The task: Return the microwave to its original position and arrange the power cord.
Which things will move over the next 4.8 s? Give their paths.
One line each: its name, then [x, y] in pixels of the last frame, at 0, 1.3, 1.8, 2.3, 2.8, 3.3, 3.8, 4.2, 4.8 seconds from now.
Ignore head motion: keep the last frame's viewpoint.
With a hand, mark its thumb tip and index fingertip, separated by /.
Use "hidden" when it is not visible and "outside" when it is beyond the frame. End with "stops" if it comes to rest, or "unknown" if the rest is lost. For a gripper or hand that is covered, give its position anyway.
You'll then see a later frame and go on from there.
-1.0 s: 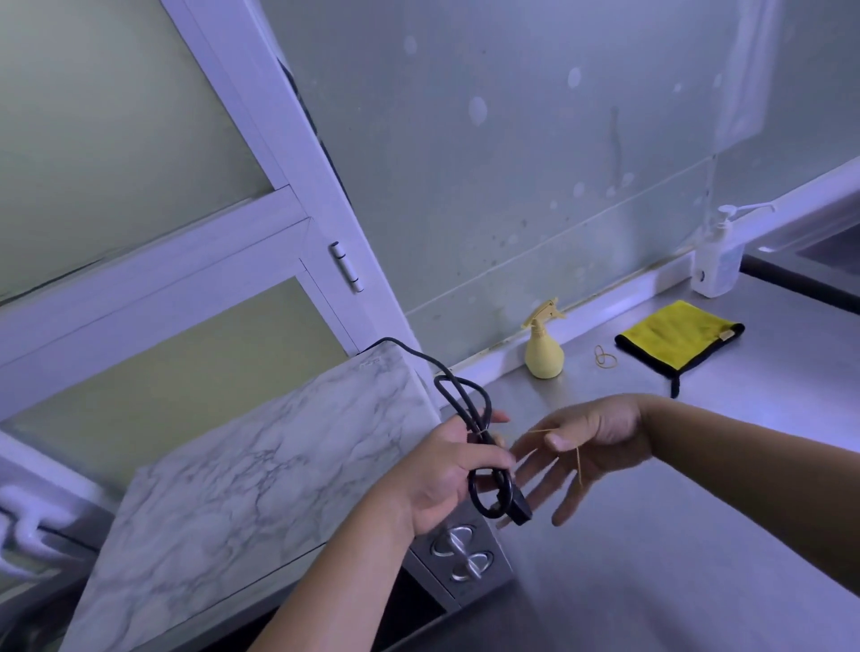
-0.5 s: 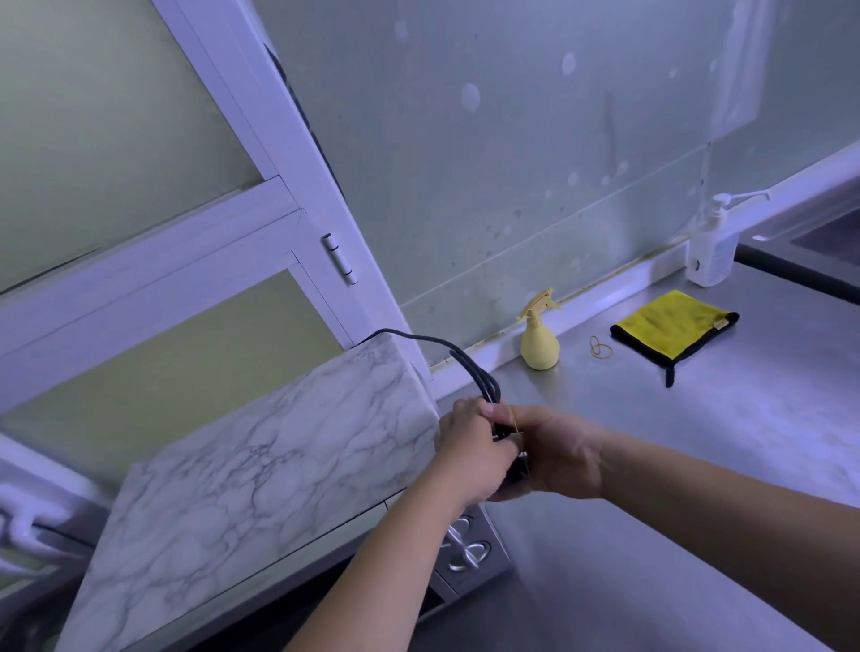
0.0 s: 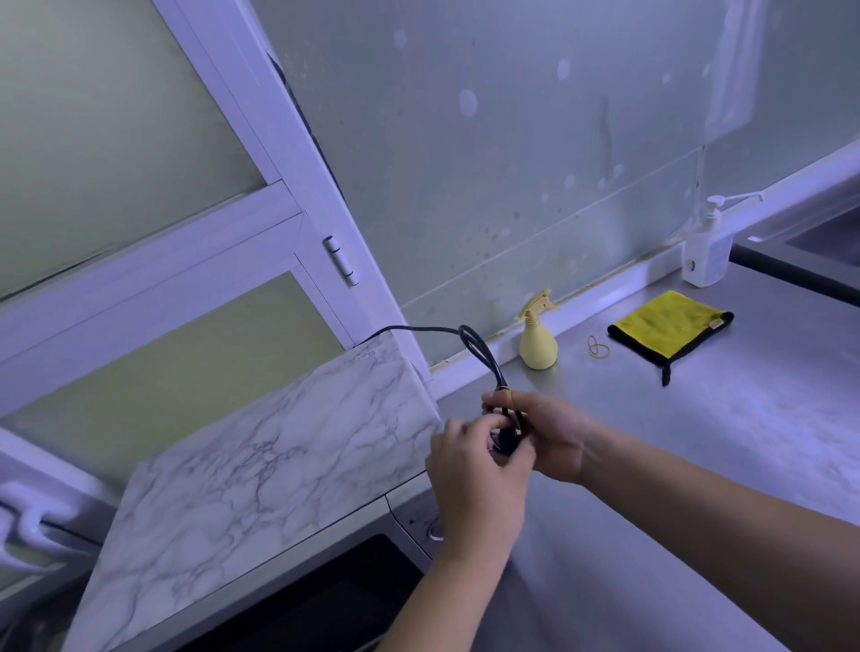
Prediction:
black power cord with plug: [503, 390] [529, 403] [518, 396] [525, 410] [521, 404] [518, 414] [508, 430] [498, 454] [501, 459]
thin yellow rubber band: [504, 401] [509, 407] [522, 411] [524, 426] [559, 437] [567, 447] [538, 419] [501, 456] [501, 460]
left hand: [526, 429]/[515, 421] [450, 394]/[484, 398] [541, 392]/[530, 400] [536, 404]/[543, 420] [527, 391]/[545, 406] [528, 402]/[534, 417] [535, 435]/[540, 438] [540, 471]/[528, 460] [542, 496]/[511, 463]
right hand: [482, 406]/[486, 413] [522, 423]/[515, 420] [525, 411]/[519, 406] [534, 471]/[507, 431] [551, 460]/[567, 473] [571, 464]/[594, 494] [547, 405]/[562, 420] [504, 451]/[512, 465] [502, 474]/[503, 473]

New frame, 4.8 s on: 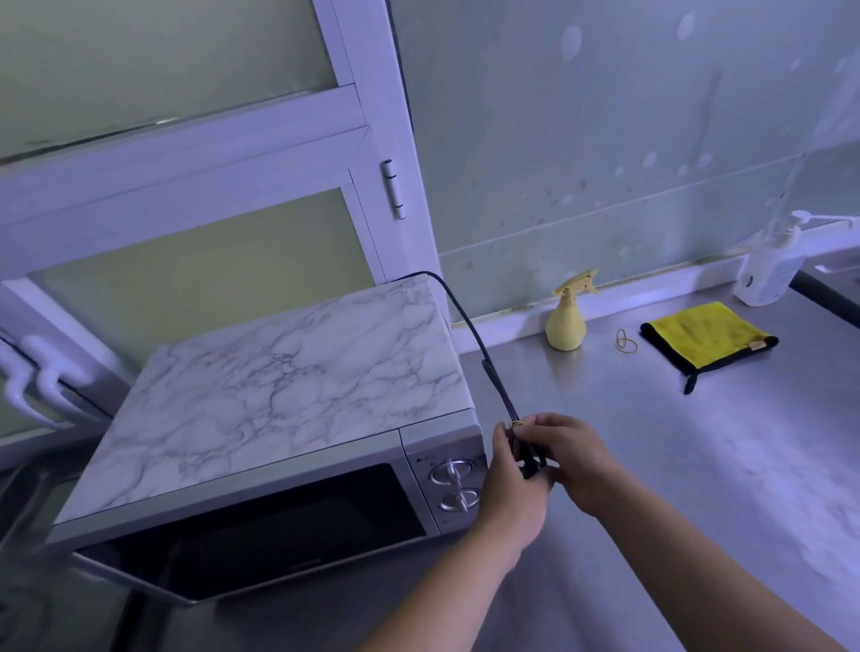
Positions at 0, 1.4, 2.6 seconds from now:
marble-topped microwave: [279, 430] [279, 430] [301, 422]
left hand: [549, 468]/[524, 430] [540, 495]/[545, 462] [180, 479]/[117, 533]
right hand: [515, 438]/[516, 437] [510, 454]/[513, 454] [447, 423]/[455, 401]

